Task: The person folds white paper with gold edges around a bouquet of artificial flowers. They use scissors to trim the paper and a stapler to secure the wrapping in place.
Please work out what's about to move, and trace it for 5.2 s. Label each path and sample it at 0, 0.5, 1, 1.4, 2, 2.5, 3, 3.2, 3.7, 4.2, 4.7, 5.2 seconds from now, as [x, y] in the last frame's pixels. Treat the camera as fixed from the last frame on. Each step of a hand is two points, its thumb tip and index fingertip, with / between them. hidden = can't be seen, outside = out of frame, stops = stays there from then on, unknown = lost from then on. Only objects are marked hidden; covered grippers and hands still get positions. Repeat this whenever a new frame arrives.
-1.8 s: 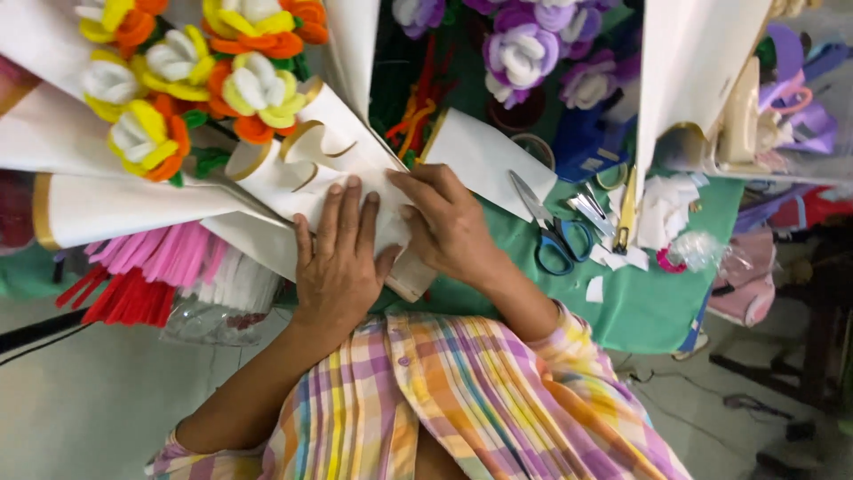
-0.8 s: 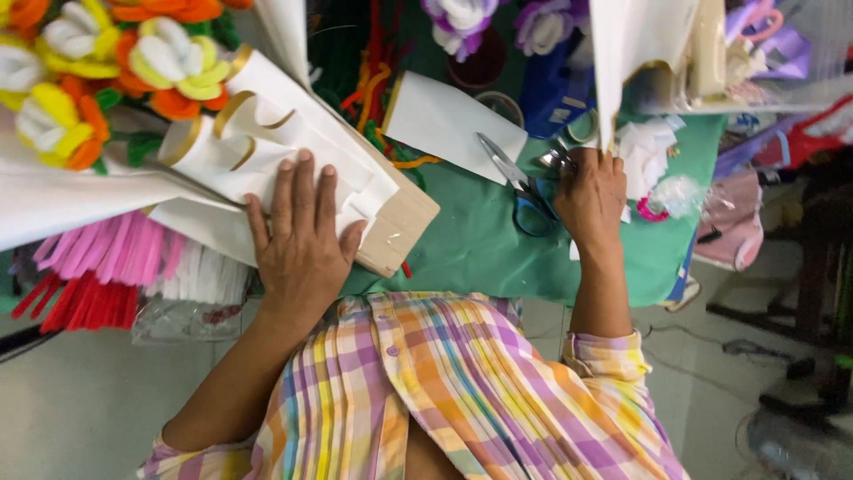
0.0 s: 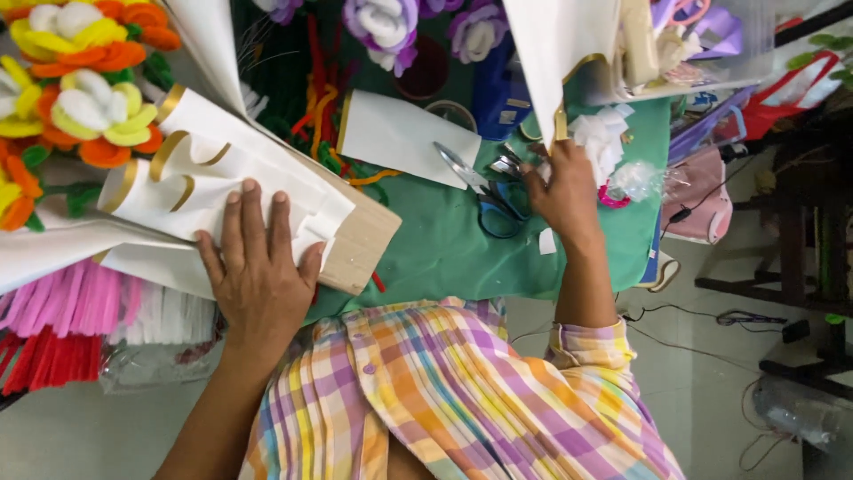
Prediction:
beige stapler: [637, 43] [637, 43] [640, 21] [793, 4] [559, 112] [359, 205] [316, 206] [311, 207] [304, 204] [304, 205] [302, 203] [296, 209]
wrapped yellow and orange flower bouquet: [120, 160] [124, 150] [119, 151] [119, 150] [108, 158] [134, 158] [144, 159] [138, 159] [137, 160] [138, 161] [131, 161] [129, 163]
left hand: [326, 242]/[281, 193] [323, 240]/[282, 191] [322, 240]/[282, 191] [321, 240]/[281, 192] [318, 238]/[275, 190] [322, 244]/[277, 200] [322, 258]/[281, 220] [320, 257]/[279, 220] [317, 257]/[278, 217] [315, 255]/[280, 217] [313, 256]/[278, 218] [311, 253]/[264, 197]
right hand: [528, 168]/[536, 148] [665, 31]/[671, 15] [633, 48]/[657, 40] [779, 9]/[779, 6] unknown

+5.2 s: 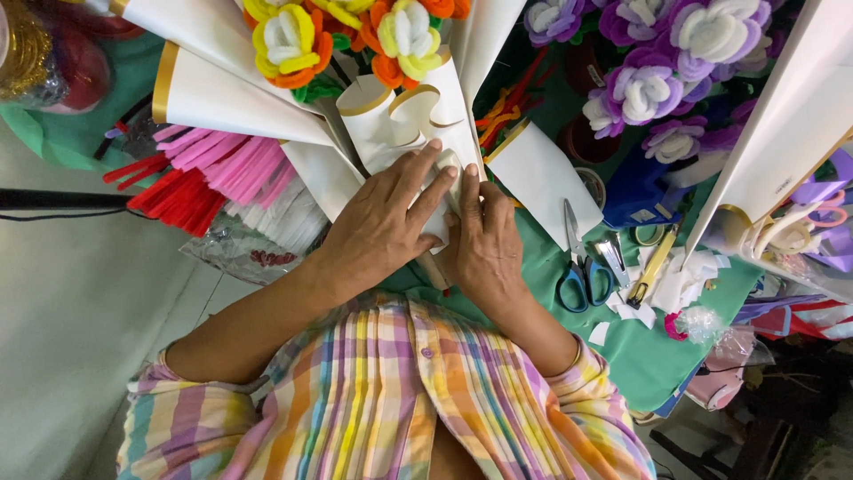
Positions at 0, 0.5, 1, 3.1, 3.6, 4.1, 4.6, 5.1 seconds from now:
wrapped yellow and orange flower bouquet: [364, 77] [360, 76] [359, 79] [373, 74] [368, 88] stops
folded white paper with gold edge: [324, 177] [324, 177] [324, 177] [324, 177] [324, 177] [350, 211] [309, 199] [262, 222]
left hand: [439, 233]/[455, 170] [439, 232]/[449, 164] [436, 231]/[444, 163] [457, 248]/[461, 196] [316, 215]/[284, 210] [328, 207]/[257, 165] [269, 214]/[268, 188] [223, 232]/[219, 197]

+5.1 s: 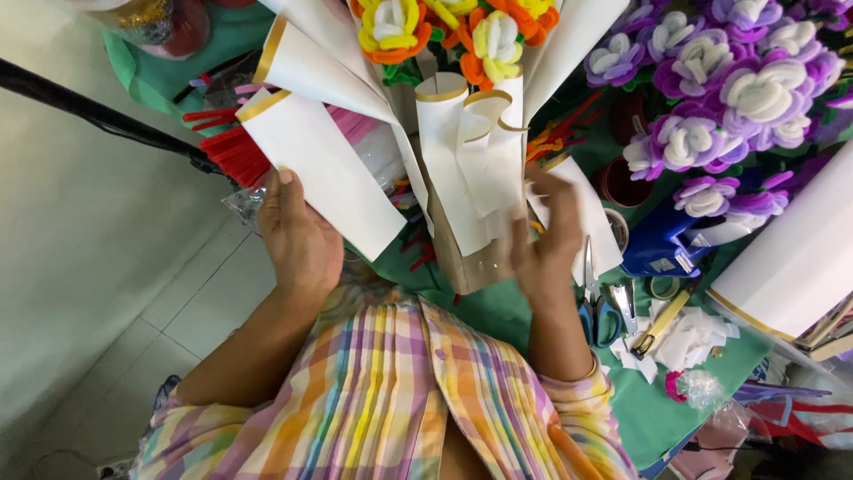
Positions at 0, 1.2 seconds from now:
folded white paper with gold edge: [321, 173] [531, 198]
left hand: [286, 173]/[290, 142] [412, 202]/[383, 146]
right hand: [518, 205]/[531, 167] [550, 247]/[559, 223]

